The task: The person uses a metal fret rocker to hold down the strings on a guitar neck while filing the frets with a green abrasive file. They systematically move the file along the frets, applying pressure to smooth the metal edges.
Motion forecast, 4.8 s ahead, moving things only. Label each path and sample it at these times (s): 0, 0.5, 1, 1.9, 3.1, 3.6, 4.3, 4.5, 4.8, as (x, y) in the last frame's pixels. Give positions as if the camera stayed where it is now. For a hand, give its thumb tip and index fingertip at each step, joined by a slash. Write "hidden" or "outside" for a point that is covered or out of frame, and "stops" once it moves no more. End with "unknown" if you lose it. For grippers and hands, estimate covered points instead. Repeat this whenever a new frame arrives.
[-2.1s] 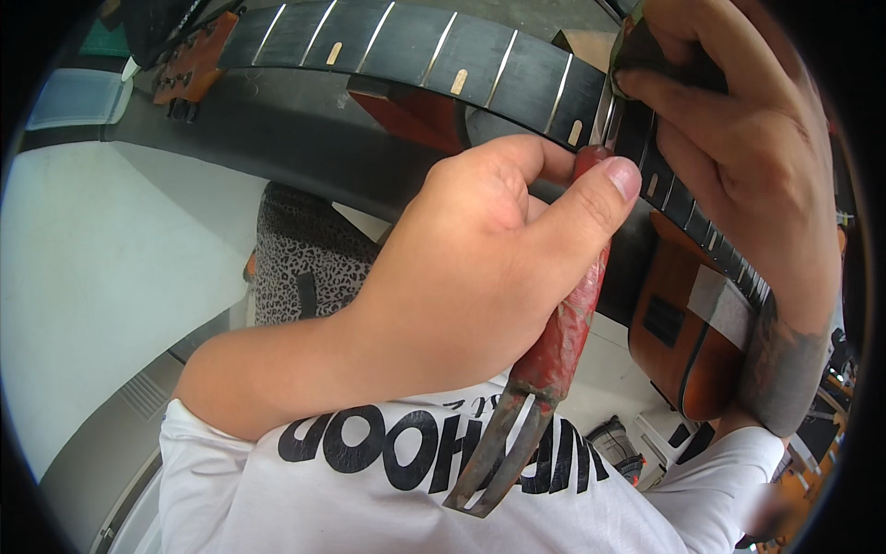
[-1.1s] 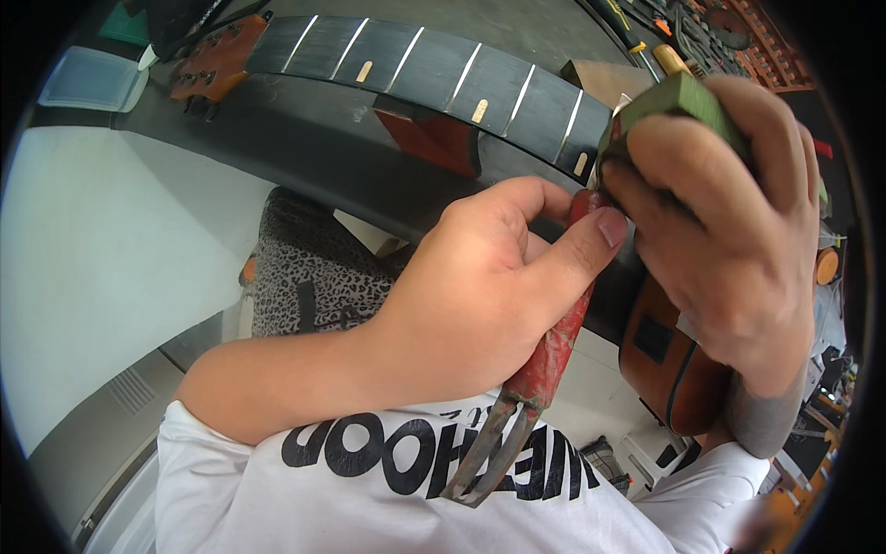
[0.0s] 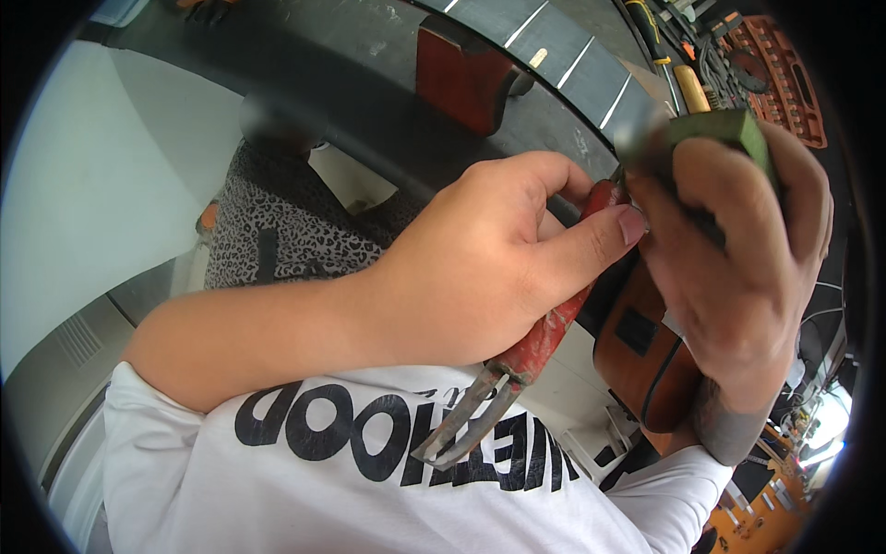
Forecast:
green abrasive sanding pad: (696, 163) (699, 141) (702, 122) (693, 143) (707, 110) (747, 107) (699, 121) (704, 110) (684, 138)
left hand: (636, 223)/(587, 247) (633, 223)/(585, 246) (632, 221)/(586, 242) (629, 218)/(580, 238) (632, 216)/(582, 236) (619, 215)/(593, 228) stops
right hand: (686, 223)/(668, 163) (681, 221)/(662, 160) (690, 203)/(672, 146) (685, 209)/(669, 152) (709, 185)/(686, 128) (739, 164)/(722, 127) (690, 207)/(669, 149) stops

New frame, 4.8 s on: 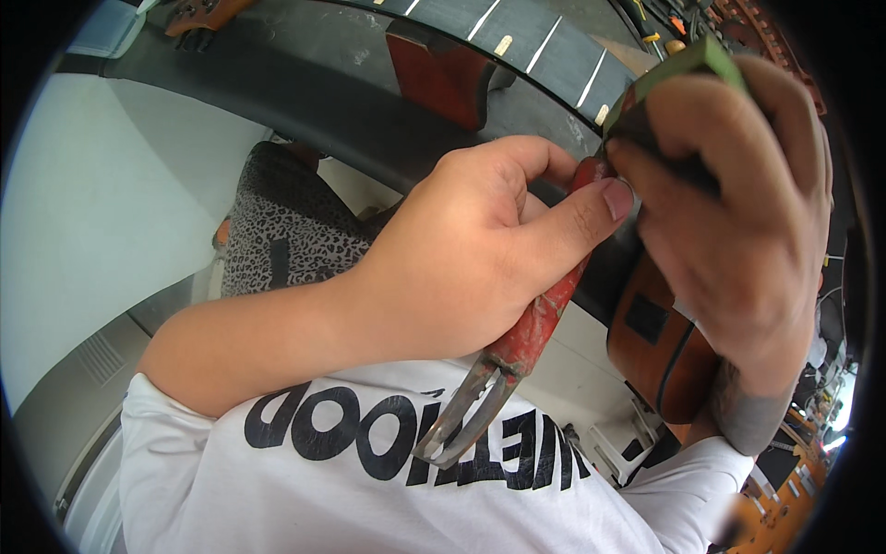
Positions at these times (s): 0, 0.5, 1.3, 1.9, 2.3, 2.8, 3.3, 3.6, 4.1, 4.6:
red-handled metal fret guard: (559, 284) (569, 284) (500, 234) (596, 299) (609, 289) (621, 290) (621, 298) stops
green abrasive sanding pad: (674, 108) (785, 76) (803, 122) (806, 135) (785, 116) (748, 116) (729, 127) (726, 109) (729, 93) (729, 110)
left hand: (614, 198)/(587, 211) (625, 177)/(605, 210) (589, 93)/(545, 160) (645, 237)/(624, 236) (650, 215)/(629, 229) (661, 206)/(637, 224) (661, 205)/(636, 225) (661, 204)/(632, 221) (664, 205)/(636, 224) (671, 204)/(640, 228)
right hand: (686, 177)/(661, 122) (749, 103)/(735, 65) unknown

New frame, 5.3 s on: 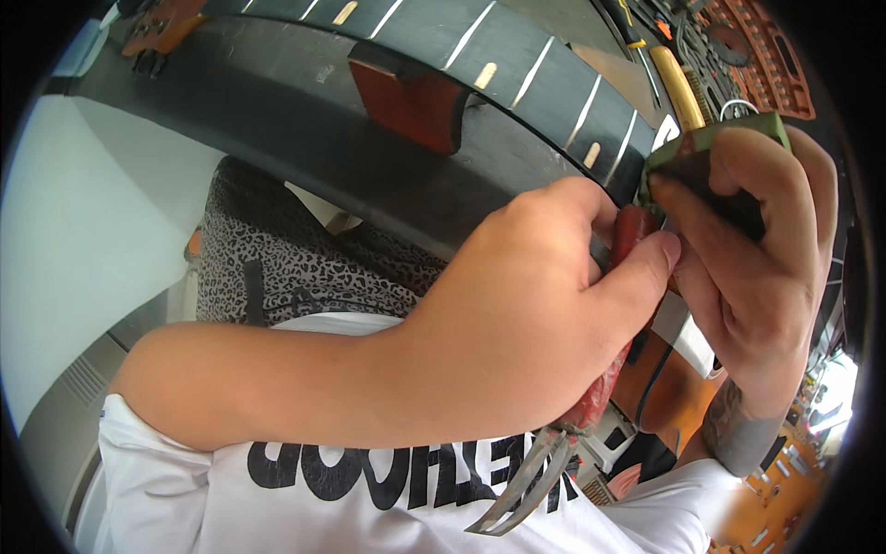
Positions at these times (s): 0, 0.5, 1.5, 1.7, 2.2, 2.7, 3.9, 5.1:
red-handled metal fret guard: (619, 343) (630, 329) (629, 330) (627, 329) (635, 334) (638, 336) (586, 321) (599, 331)
green abrasive sanding pad: (713, 173) (720, 155) (770, 131) (738, 134) (718, 144) (726, 154) (784, 167) (716, 132)
left hand: (672, 243)/(623, 274) (664, 248)/(614, 302) (655, 251)/(615, 302) (656, 255)/(611, 307) (661, 259)/(608, 314) (661, 256)/(613, 312) (652, 234)/(612, 267) (656, 226)/(620, 271)
right hand: (703, 208)/(695, 155) (717, 199)/(700, 152) (764, 182)/(745, 141) (731, 191)/(706, 150) (712, 207)/(690, 148) (720, 209)/(696, 148) (764, 210)/(760, 173) (701, 188)/(692, 150)

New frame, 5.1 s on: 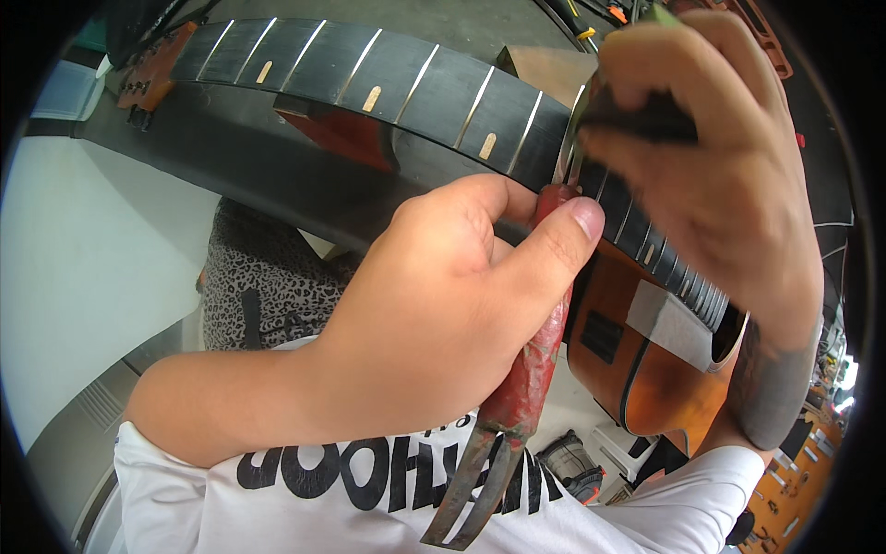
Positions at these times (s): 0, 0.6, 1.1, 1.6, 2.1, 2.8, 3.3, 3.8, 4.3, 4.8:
red-handled metal fret guard: (545, 321) (533, 317) (524, 325) (522, 314) (527, 317) stops
green abrasive sanding pad: (644, 90) (635, 88) (635, 105) (621, 104) (623, 118) (613, 136) (629, 159) (619, 147) (616, 140) (608, 141)
left hand: (587, 201)/(567, 259) (572, 213)/(555, 254) (569, 233)/(553, 265) (561, 235)/(544, 257) (568, 234)/(545, 258) (564, 226)/(536, 255) (577, 231)/(548, 264) (574, 226)/(548, 263) stops
right hand: (645, 156)/(617, 115) (635, 167)/(614, 132) (635, 185)/(620, 157) (636, 185)/(605, 145) (637, 195)/(590, 152) (631, 188)/(586, 149) (642, 196)/(593, 155) (630, 187)/(586, 150) (638, 188)/(598, 147) (623, 196)/(587, 158)

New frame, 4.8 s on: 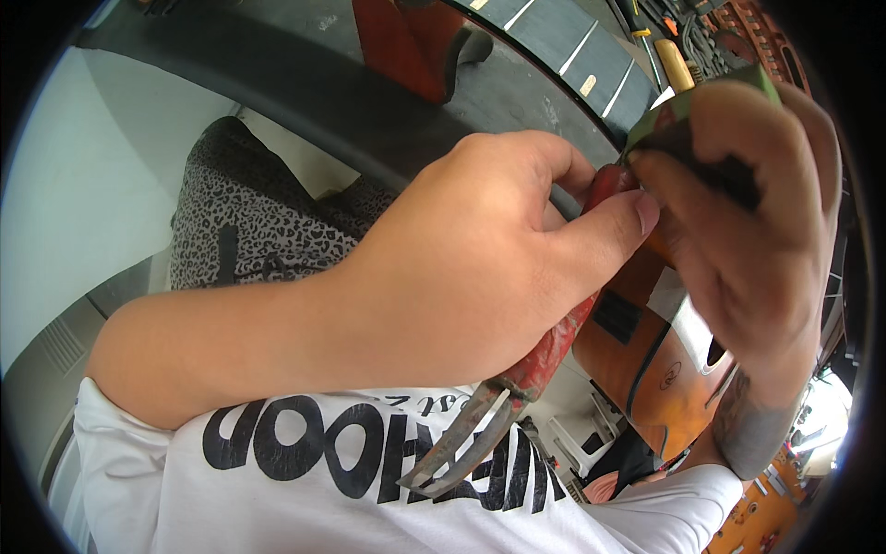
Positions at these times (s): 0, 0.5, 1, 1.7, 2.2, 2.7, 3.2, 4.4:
green abrasive sanding pad: (696, 133) (696, 118) (697, 107) (699, 94) (701, 99) (737, 109) (709, 106) (702, 109)
right hand: (693, 191)/(677, 142) (696, 196)/(679, 144) (687, 185)/(674, 141) (689, 179)/(677, 135) (693, 178)/(680, 131) (724, 156)/(710, 117) (701, 170)/(686, 127) (695, 182)/(680, 138)

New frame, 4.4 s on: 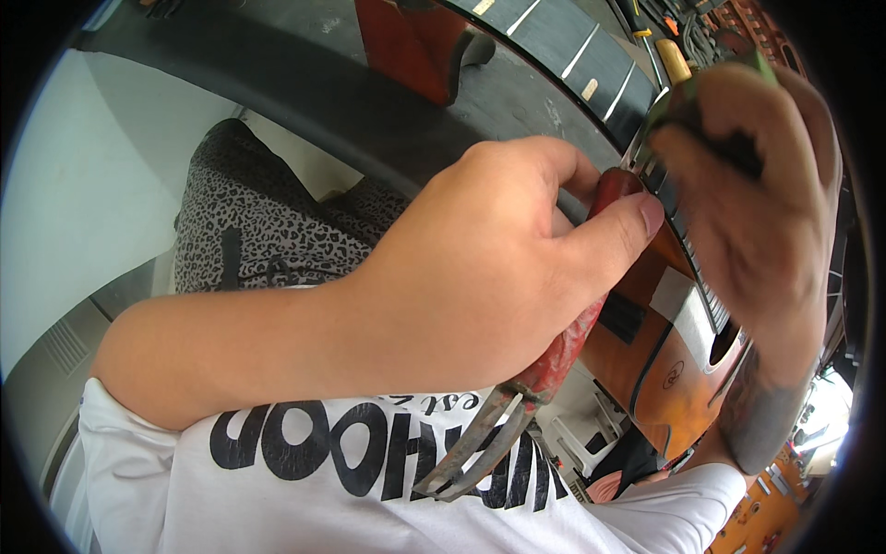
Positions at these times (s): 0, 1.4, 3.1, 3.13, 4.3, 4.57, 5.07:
green abrasive sanding pad: (706, 114) (698, 130) (751, 92) (769, 91) (706, 109) (704, 107) (701, 93)
left hand: (653, 210)/(604, 240) (645, 210)/(598, 236) (645, 207)/(600, 237) (644, 206)/(599, 236) (649, 208)/(604, 238) (644, 205)/(603, 230) (637, 200)/(601, 232)
right hand: (699, 186)/(684, 143) (689, 195)/(681, 146) (744, 145)/(729, 109) (757, 141)/(740, 105) (700, 177)/(684, 123) (687, 191)/(673, 133) (692, 183)/(673, 122)

